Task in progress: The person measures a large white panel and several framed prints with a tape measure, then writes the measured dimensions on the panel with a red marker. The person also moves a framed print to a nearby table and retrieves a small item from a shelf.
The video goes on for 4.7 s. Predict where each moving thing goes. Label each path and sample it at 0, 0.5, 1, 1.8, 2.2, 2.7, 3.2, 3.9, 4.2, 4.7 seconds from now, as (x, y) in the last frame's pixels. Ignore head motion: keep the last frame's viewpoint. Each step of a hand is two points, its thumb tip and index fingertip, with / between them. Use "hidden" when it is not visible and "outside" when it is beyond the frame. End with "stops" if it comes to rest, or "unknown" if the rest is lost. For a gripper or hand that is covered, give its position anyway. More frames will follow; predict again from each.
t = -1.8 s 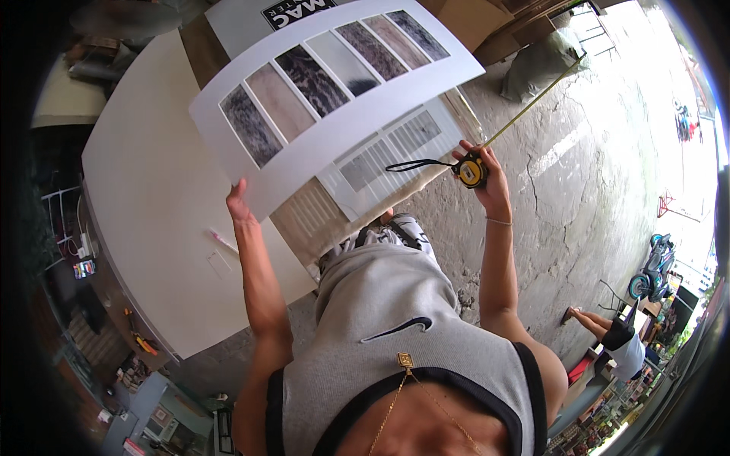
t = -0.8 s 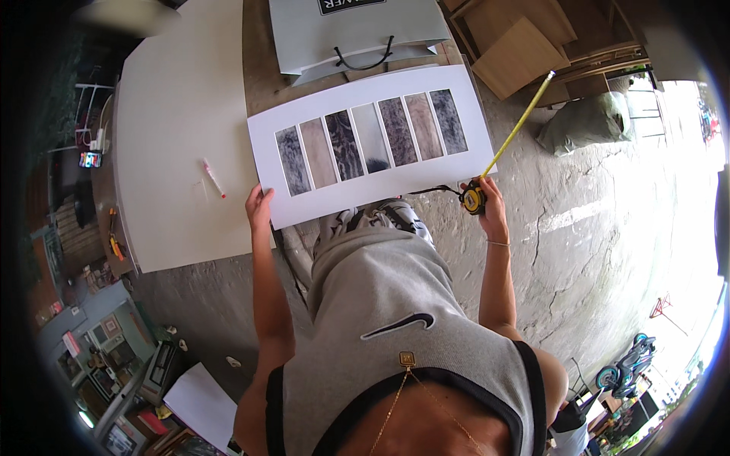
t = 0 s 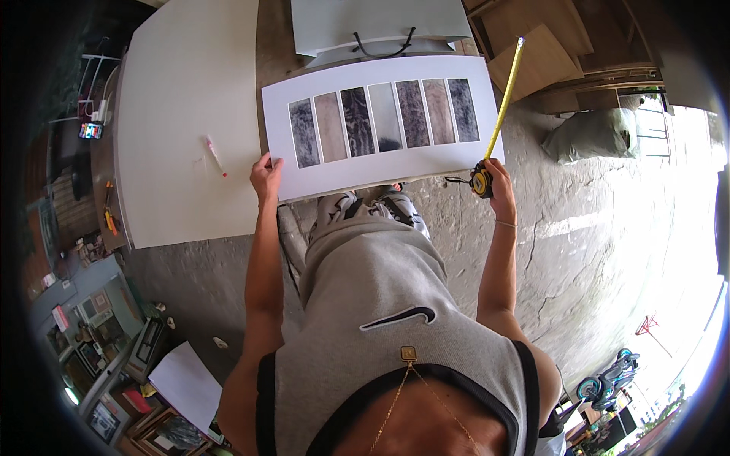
white matted print with seven strips: (384, 119) (388, 119) (388, 116) (388, 116) (388, 116) (379, 111) (384, 111) (379, 164) (410, 230) (457, 407)
yellow and black tape measure: (481, 181) (472, 203) (362, 195) (172, 188) (180, 189) stops
left hand: (279, 160)/(269, 153) (288, 159)/(270, 151) (333, 197)/(312, 172) (184, 181)/(169, 182) (212, 149)/(201, 143) (335, 96)/(327, 91) (397, 90)/(387, 85) (395, 102)/(390, 96) (415, 124)/(412, 116) (515, 323)/(514, 319)
right hand: (487, 160)/(481, 164) (472, 182)/(466, 186) (371, 169)/(369, 142) (318, 173)/(326, 165) (461, 132)/(461, 134) (479, 96)/(480, 96) (485, 104)/(482, 107) (489, 205)/(486, 201) (486, 296)/(486, 291) (426, 432)/(424, 429)

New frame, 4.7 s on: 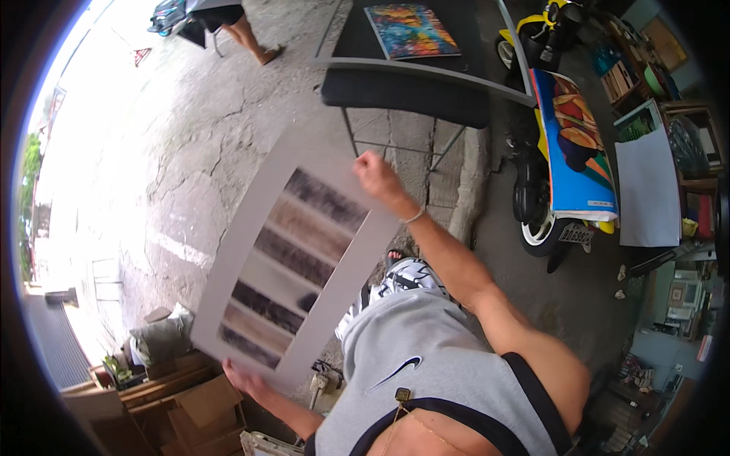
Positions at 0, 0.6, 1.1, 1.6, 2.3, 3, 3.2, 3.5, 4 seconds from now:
white matted print with seven strips: (279, 274) (422, 36) (425, 35) (423, 34) (415, 27) hidden hidden hidden hidden
left hand: (227, 359)/(228, 351) (328, 40)/(329, 47) (355, 33)/(350, 41) (355, 35)/(342, 40) (362, 239)/(354, 252) (431, 373)/(435, 367) (421, 396)/(424, 391) (412, 436)/(420, 434) outside
right hand: (356, 167)/(360, 165) (508, 56)/(507, 58) (496, 63)/(495, 65) (494, 64)/(492, 68) (383, 114)/(383, 111) (303, 343)/(301, 339) (308, 386)/(305, 383) (313, 420)/(312, 419) (348, 455)/(346, 454)

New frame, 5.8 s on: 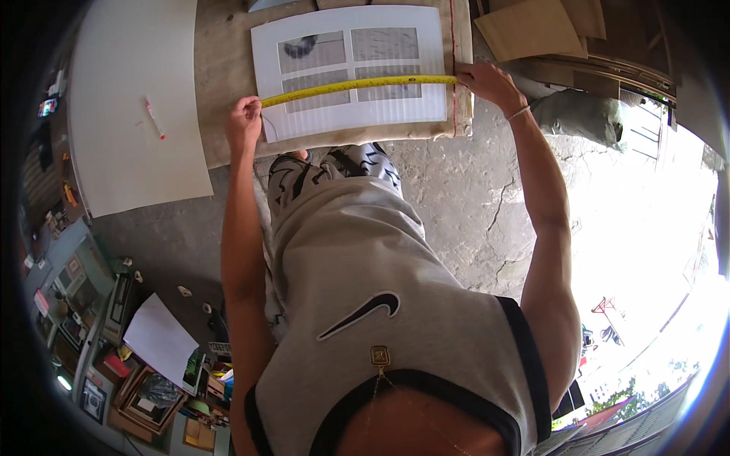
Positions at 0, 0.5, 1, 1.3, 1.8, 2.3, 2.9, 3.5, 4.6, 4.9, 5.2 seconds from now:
yellow and black tape measure: (465, 79) (465, 75) (460, 75) (459, 76) (461, 76) (459, 75) (463, 76) (461, 76) (472, 80) (464, 159) (407, 208)
left hand: (258, 100)/(255, 98) (259, 100)/(252, 100) (255, 101)/(249, 102) (254, 101)/(249, 100) (253, 103)/(249, 102) (254, 102)/(249, 99) (269, 103)/(264, 100) (263, 108)/(256, 101) (249, 99)/(240, 93) (289, 42)/(282, 28) (361, 16)/(364, 3)
right hand: (462, 77)/(458, 74) (453, 77)/(461, 77) (446, 76)/(459, 77) (445, 76)/(455, 72) (445, 75)/(458, 74) (446, 73)/(455, 72) (455, 80)/(463, 76) (448, 79)/(458, 75) (452, 81)/(464, 86) (444, 157)/(452, 168) (395, 196)/(393, 204)

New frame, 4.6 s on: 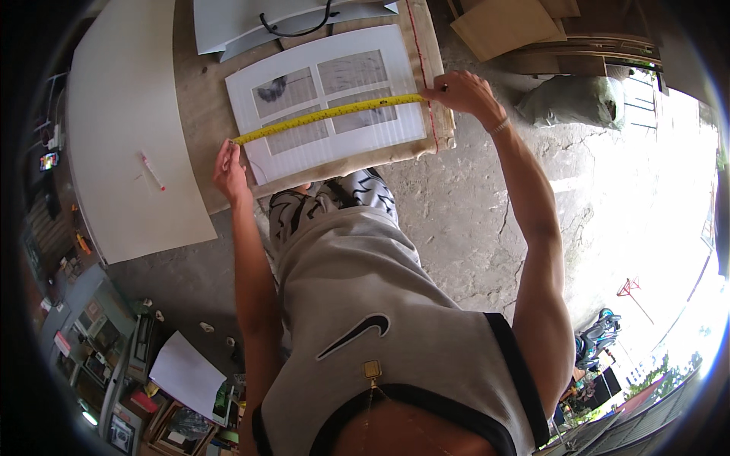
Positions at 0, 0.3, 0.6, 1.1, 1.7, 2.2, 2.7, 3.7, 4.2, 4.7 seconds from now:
yellow and black tape measure: (439, 91) (445, 175) (394, 234) (388, 233) (385, 236) (385, 236) (384, 237) (330, 188) (198, 149) (194, 149)
red marker pen: (152, 171) (152, 171) (152, 171) (152, 171) (152, 171) (152, 171) (152, 171) (152, 171) (152, 171) (142, 207)
left hand: (236, 146)/(227, 141) (260, 87)/(252, 75) (324, 48)/(324, 35) (329, 44)/(330, 32) (333, 43)/(331, 31) (333, 43)/(330, 32) (333, 44)/(331, 33) (245, 170)/(236, 154) (167, 191)/(155, 188) (155, 221)/(149, 214)
right hand: (423, 95)/(438, 96) (431, 173)/(442, 181) (389, 219)/(389, 226) (383, 217)/(380, 224) (377, 219)/(375, 225) (377, 218)/(374, 225) (377, 219)/(375, 226) (304, 169)/(317, 151) (175, 164)/(172, 144) (142, 202)/(145, 211)

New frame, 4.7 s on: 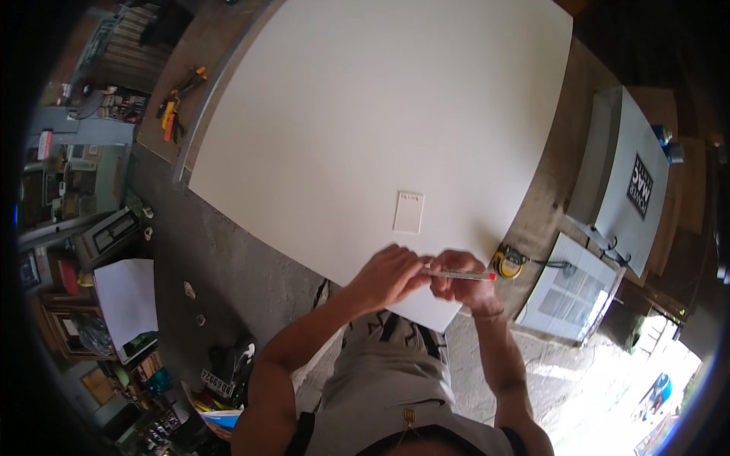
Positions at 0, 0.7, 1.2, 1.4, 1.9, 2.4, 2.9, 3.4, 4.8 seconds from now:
red marker pen: (459, 275) (535, 275) (443, 213) (442, 216) stops
left hand: (427, 283)/(425, 269) (364, 284)/(350, 286) (402, 237)/(399, 239) (402, 239)/(399, 239) (409, 241)/(398, 245) stops
right hand: (457, 266)/(436, 269) (563, 283)/(506, 274) (422, 198)/(430, 200) (422, 199)/(434, 204) (420, 208)/(421, 208) (422, 205)/(432, 214) stops

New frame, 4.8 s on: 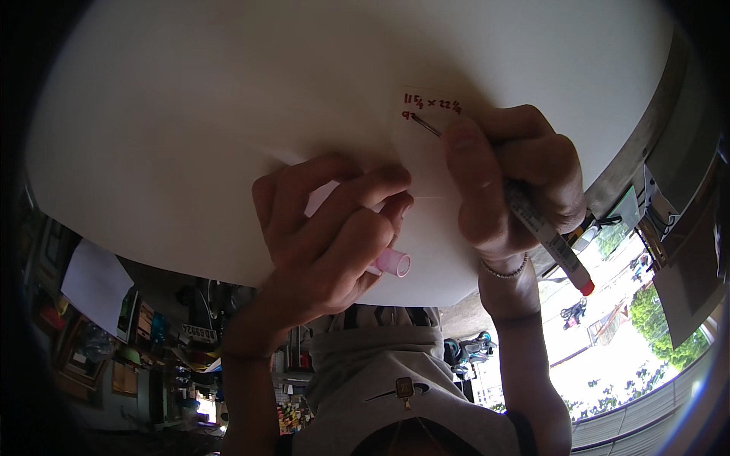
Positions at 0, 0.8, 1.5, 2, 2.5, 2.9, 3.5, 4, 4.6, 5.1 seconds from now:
red marker pen: (520, 207) (524, 206) (527, 207) (524, 202) (522, 202) (539, 198) (544, 214) (519, 208) (535, 208) (570, 289)
translucent pink pen cap: (392, 263) (392, 264) (393, 265) (393, 266) (395, 267) (391, 264) (366, 237) (379, 223) (370, 221) (441, 297)
left hand: (394, 198)/(361, 243) (403, 208)/(365, 239) (396, 200)/(362, 243) (396, 199)/(362, 242) (396, 202)/(364, 243) (395, 201)/(364, 244) (399, 203)/(360, 237) (396, 180)/(362, 226) (399, 179)/(360, 220) (481, 251)/(461, 277)
right hand: (455, 137)/(481, 162) (462, 136)/(494, 167) (465, 140)/(494, 170) (466, 138)/(500, 166) (465, 131)/(500, 163) (486, 136)/(517, 162) (488, 141)/(520, 181) (459, 133)/(501, 174) (493, 141)/(504, 162) (557, 235)/(592, 242)

